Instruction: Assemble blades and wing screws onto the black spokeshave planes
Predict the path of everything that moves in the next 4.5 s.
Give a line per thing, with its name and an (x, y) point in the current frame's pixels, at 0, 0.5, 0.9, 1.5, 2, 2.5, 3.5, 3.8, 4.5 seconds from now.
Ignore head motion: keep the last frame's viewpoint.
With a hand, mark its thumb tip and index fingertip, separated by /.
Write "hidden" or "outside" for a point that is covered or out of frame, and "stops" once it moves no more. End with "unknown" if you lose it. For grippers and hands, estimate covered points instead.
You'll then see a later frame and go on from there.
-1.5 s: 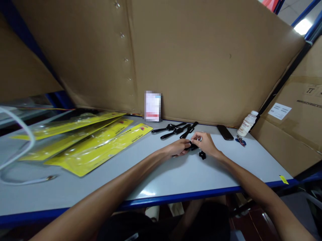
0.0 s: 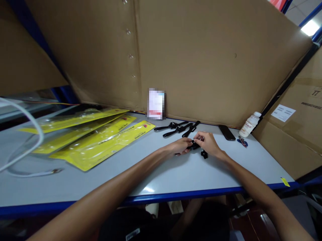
black spokeshave plane: (194, 145) (194, 145) (194, 145) (194, 145) (194, 146) (194, 145) (196, 148) (195, 147) (184, 130)
left hand: (194, 144)/(193, 146) (195, 143)/(193, 146) (195, 144)/(193, 146) (195, 145)/(194, 146) (195, 145)/(192, 147) (195, 146)/(191, 147) (195, 147)/(196, 149) (194, 147)/(195, 149) (181, 135)/(178, 131)
right hand: (195, 140)/(194, 141) (194, 140)/(194, 144) (195, 140)/(194, 144) (196, 139)/(195, 144) (195, 141)/(196, 145) (195, 141)/(195, 145) (195, 146)/(195, 143) (193, 143)/(196, 143) (212, 128)/(211, 131)

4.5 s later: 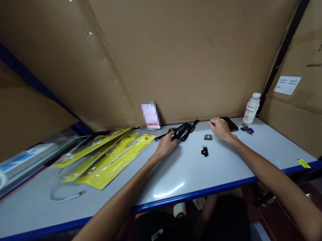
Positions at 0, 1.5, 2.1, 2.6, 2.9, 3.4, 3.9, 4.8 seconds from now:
black spokeshave plane: (191, 129) (193, 136) (188, 141) (177, 134) (180, 133) (186, 135) (189, 138) (184, 138)
flat steel blade: (208, 137) (208, 137) (208, 136) (207, 137) (206, 136) (193, 140) (189, 137) (184, 137)
left hand: (180, 138)/(178, 135) (189, 144)/(187, 143) (188, 146)/(182, 153) (179, 131)/(179, 143) (180, 134)/(183, 142) (185, 136)/(183, 144) (190, 139)/(190, 146) (185, 139)/(185, 145)
right hand: (210, 123)/(210, 127) (211, 129)/(212, 131) (210, 140)/(211, 136) (209, 141)/(209, 136) (206, 138)/(208, 136) (191, 140)/(197, 142) (192, 140)/(195, 141) (204, 139)/(205, 140)

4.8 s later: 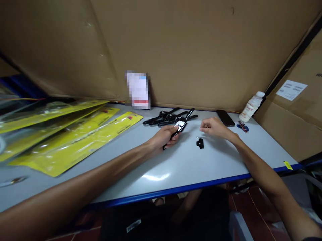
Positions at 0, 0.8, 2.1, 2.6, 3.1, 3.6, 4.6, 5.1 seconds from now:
black spokeshave plane: (180, 126) (179, 128) (181, 137) (178, 134) (180, 135) (180, 134) (184, 139) (183, 143)
flat steel blade: (180, 125) (179, 128) (181, 137) (178, 134) (179, 134) hidden hidden hidden
black blade cap: (200, 143) (196, 142) (191, 134) (180, 133) (181, 135) (179, 132) (183, 137) (183, 142)
silver wing screw: (199, 138) (199, 138) (199, 138) (199, 138) (199, 138) (199, 138) (192, 134) (183, 140)
left hand: (180, 127)/(180, 133) (180, 127)/(173, 139) (181, 133)/(174, 146) (179, 130)/(175, 145) (181, 132)/(175, 144) (182, 132)/(173, 145) (183, 139)/(177, 146) (184, 141)/(178, 149)
right hand: (201, 130)/(203, 131) (198, 146)/(207, 145) (193, 133)/(193, 134) (180, 131)/(182, 130) (182, 132)/(184, 133) (201, 123)/(201, 126) (187, 129)/(187, 130) (183, 134)/(180, 137)

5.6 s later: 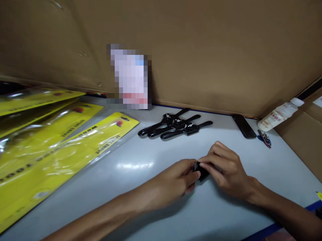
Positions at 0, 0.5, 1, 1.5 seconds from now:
silver wing screw: (198, 163) (199, 165) (204, 167) (200, 166)
left hand: (203, 173)/(196, 180) (205, 170)/(203, 177) (205, 169)/(210, 169) (207, 172)/(211, 171)
right hand: (202, 162)/(198, 166) (203, 162)/(202, 169) (209, 168)/(199, 165) (204, 166)/(207, 173)

